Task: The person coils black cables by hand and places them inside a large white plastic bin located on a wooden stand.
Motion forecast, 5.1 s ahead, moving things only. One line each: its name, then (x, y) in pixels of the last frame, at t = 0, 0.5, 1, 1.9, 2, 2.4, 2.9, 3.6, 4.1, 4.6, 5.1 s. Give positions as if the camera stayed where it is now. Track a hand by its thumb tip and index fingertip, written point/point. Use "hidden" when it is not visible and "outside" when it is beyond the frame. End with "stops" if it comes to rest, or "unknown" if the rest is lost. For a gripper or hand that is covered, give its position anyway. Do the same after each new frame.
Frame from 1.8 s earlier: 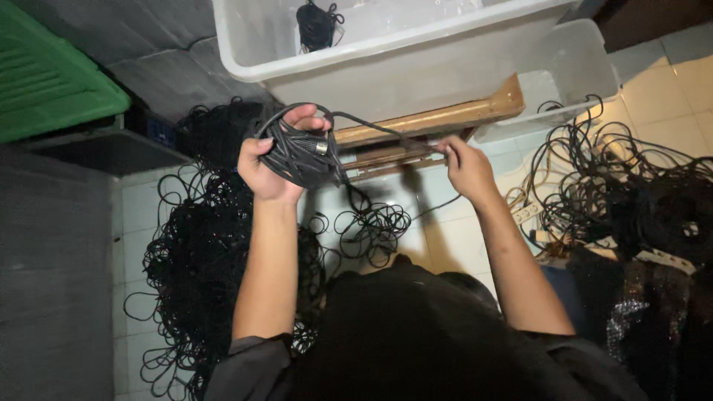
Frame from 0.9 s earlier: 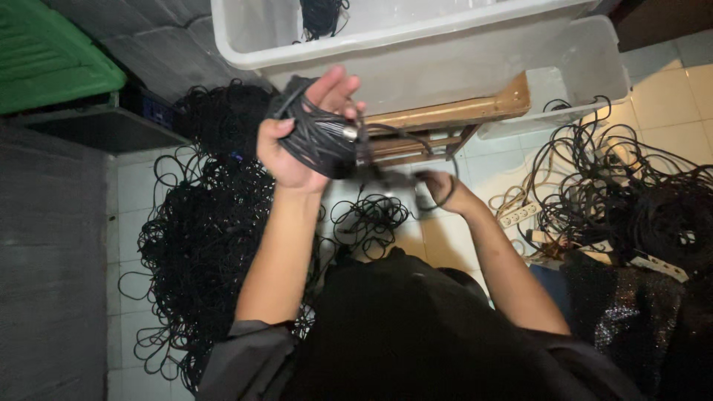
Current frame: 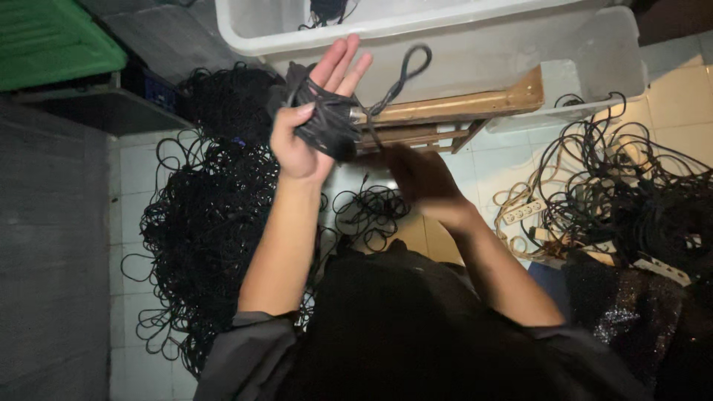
black cable with silver connectors: (320, 115) (327, 125) (301, 92) (350, 134) (347, 125) (297, 111) (387, 199) (350, 189) (330, 167) (354, 180) (343, 157)
left hand: (302, 108)/(341, 43) (299, 94)/(356, 57) (283, 75)/(305, 19) (303, 94)/(390, 90) (304, 88)/(378, 67) (295, 80)/(311, 52) (397, 168)/(431, 172) (376, 193)/(382, 193) (296, 134)/(372, 128) (391, 178)/(380, 191) (318, 135)/(385, 121)
right hand: (388, 160)/(378, 162) (442, 130)/(440, 128) (419, 190)/(414, 187) (389, 189)/(383, 181) (389, 194)/(377, 178) (416, 187)/(409, 182) (423, 142)/(432, 148) (430, 185)/(424, 177) (356, 196)/(349, 181) (399, 206)/(399, 194) (384, 195)/(373, 182)

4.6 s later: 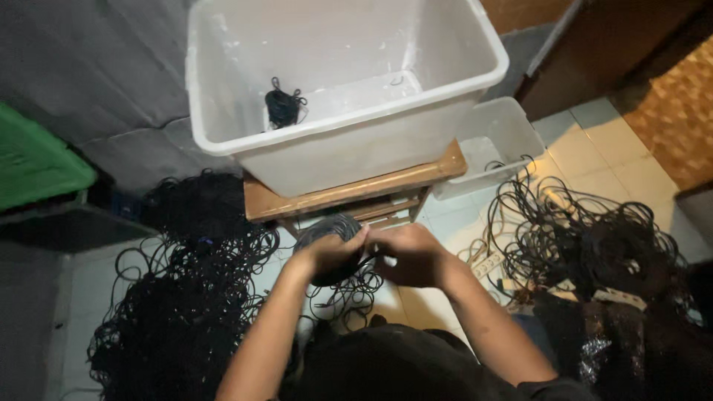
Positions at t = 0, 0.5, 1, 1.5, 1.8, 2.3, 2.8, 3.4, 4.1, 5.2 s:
black cable with silver connectors: (330, 245) (318, 225) (353, 261) (347, 245) (361, 253) (326, 201) (347, 259) (307, 214) (331, 219) (341, 220)
left hand: (364, 240)/(357, 253) (292, 209)/(349, 191) (360, 229)/(371, 261) (362, 216)/(384, 258) (358, 234)/(391, 246) (302, 172)/(344, 155) (339, 246)/(378, 253) (316, 202)/(315, 165) (361, 211)/(354, 197) (324, 193)/(358, 197)
right hand: (372, 264)/(370, 253) (360, 256)/(348, 244) (406, 195)/(399, 192) (422, 173)/(414, 176) (394, 178)/(386, 178) (369, 240)/(360, 234) (387, 219)/(380, 214) (352, 255)/(343, 249) (361, 251)/(349, 212) (353, 228)/(355, 198)

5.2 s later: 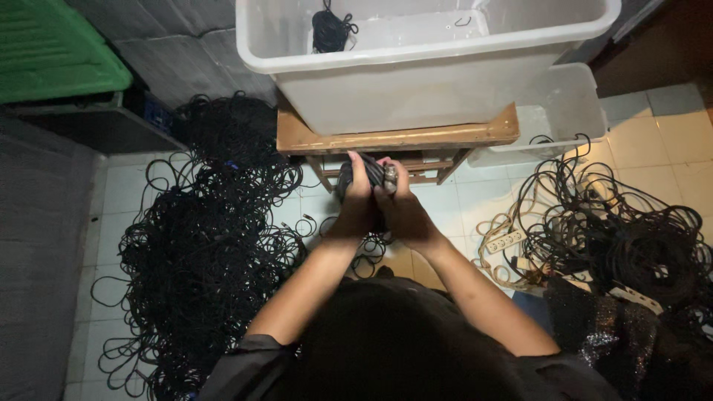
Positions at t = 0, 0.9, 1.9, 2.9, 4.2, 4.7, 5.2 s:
black cable with silver connectors: (365, 184) (368, 186) (387, 168) outside outside (355, 7) outside
small bundle of thin black cord: (330, 31) (330, 31) (330, 31) (330, 31) (330, 31) outside outside
left hand: (351, 152)/(386, 162) (360, 161)/(386, 173) (380, 171)/(367, 142) outside outside outside outside
right hand: (378, 193)/(385, 162) (378, 202)/(389, 168) (412, 168)/(423, 133) outside outside (363, 5)/outside outside

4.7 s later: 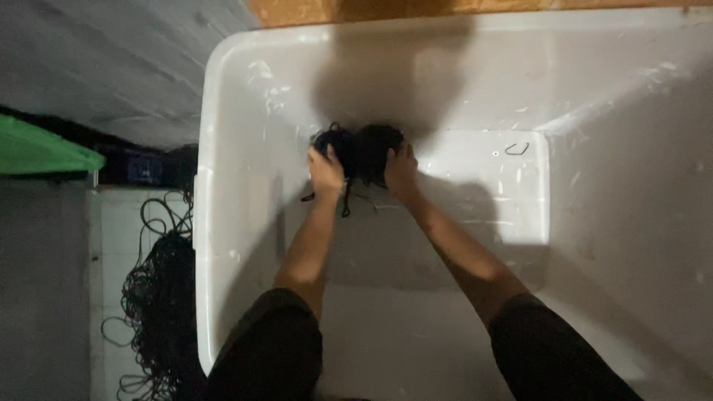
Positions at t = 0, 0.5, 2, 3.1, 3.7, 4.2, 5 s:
black cable with silver connectors: (378, 154) (371, 154) (370, 207) stops
small bundle of thin black cord: (335, 151) (334, 153) (317, 193) stops
left hand: (331, 144)/(313, 141) (323, 144)/(310, 137) (225, 257)/(203, 206) outside outside outside (280, 369)/(282, 360)
right hand: (388, 156)/(402, 139) (381, 154)/(389, 135) (284, 252)/(288, 193) outside outside outside (298, 338)/(296, 327)

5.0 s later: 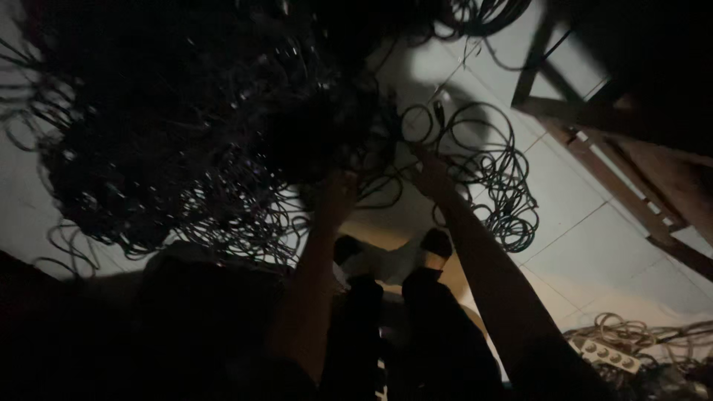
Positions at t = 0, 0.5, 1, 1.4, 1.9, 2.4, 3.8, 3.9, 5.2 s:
black power cord with plug: (373, 184) (374, 189) (367, 194) (359, 236) (414, 269) outside outside outside outside
left hand: (351, 180)/(353, 173) (359, 172)/(359, 170) (360, 198)/(356, 204) (359, 221)/(349, 200) (402, 265)/(388, 228) outside unknown
right hand: (407, 157)/(409, 143) (372, 155)/(378, 150) (380, 205)/(379, 199) (367, 257)/(363, 248) (468, 341)/(436, 310) outside outside outside outside

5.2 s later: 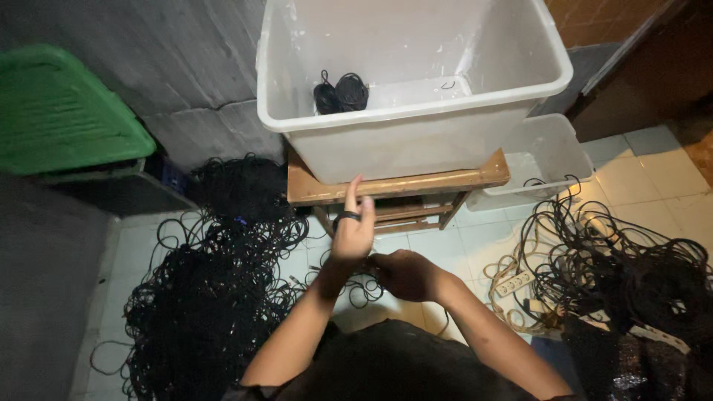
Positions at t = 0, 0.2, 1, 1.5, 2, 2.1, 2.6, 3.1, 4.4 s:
black power cord with plug: (349, 221) (374, 251) (334, 224) (340, 223) (366, 244) (365, 249) (354, 195) (369, 192) (337, 129)
left hand: (369, 202)/(372, 180) (385, 223)/(391, 217) (345, 206)/(351, 204) (315, 182)/(358, 189) (361, 207)/(387, 223) (362, 215)/(397, 252) (346, 165)/(358, 143) (384, 172)/(374, 130) (347, 112)/(354, 94)
right hand: (380, 275)/(374, 269) (392, 259)/(384, 249) (368, 258)/(358, 255) (355, 253)/(356, 250) (382, 240)/(369, 229) (385, 228)/(377, 218) (368, 216)/(363, 212) (402, 187)/(383, 180) (347, 144)/(352, 105)

